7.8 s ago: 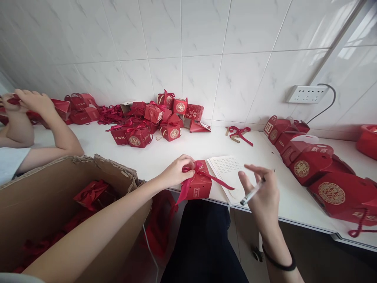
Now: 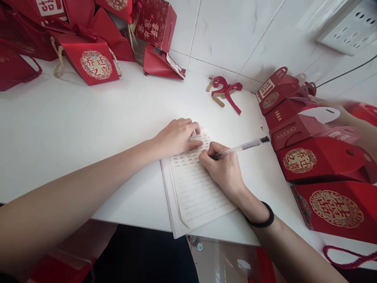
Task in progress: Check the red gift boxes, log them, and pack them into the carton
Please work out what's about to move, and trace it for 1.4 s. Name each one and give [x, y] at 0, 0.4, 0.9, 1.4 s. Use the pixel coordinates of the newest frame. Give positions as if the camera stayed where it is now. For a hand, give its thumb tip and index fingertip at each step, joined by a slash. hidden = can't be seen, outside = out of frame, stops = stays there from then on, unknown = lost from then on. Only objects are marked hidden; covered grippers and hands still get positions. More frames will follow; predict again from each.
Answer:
clear pen with black grip: [240, 148] [240, 148] [241, 148] [257, 143]
right hand: [204, 153]/[216, 162] [206, 153]/[216, 162] [207, 152]/[217, 161] [225, 134]/[234, 147]

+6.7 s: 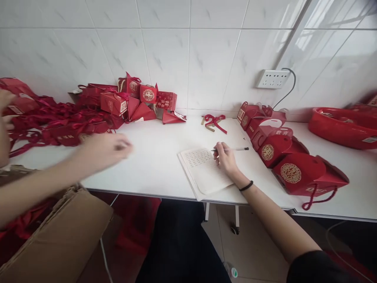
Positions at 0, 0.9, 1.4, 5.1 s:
right hand: [215, 141]/[214, 151] [208, 156]/[215, 158] [208, 157]/[215, 159] unknown

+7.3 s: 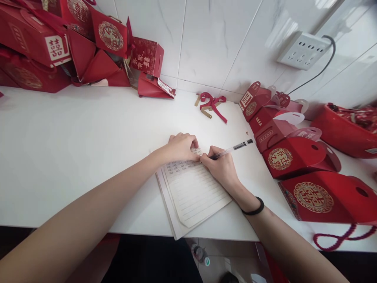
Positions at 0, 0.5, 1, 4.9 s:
clear pen with black grip: [232, 149] [233, 150] [232, 150] [241, 151]
left hand: [201, 158]/[196, 149] [201, 159]/[196, 149] [201, 159]/[196, 149] outside
right hand: [205, 157]/[215, 163] [207, 155]/[215, 162] [207, 156]/[217, 162] [208, 148]/[213, 154]

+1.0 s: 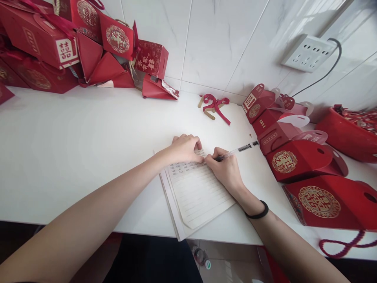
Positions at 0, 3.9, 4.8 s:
clear pen with black grip: [236, 152] [245, 153] [241, 154]
left hand: [204, 161]/[199, 151] outside [206, 157]/[201, 151]
right hand: [210, 158]/[220, 164] [211, 150]/[216, 156] [212, 154]/[222, 162]

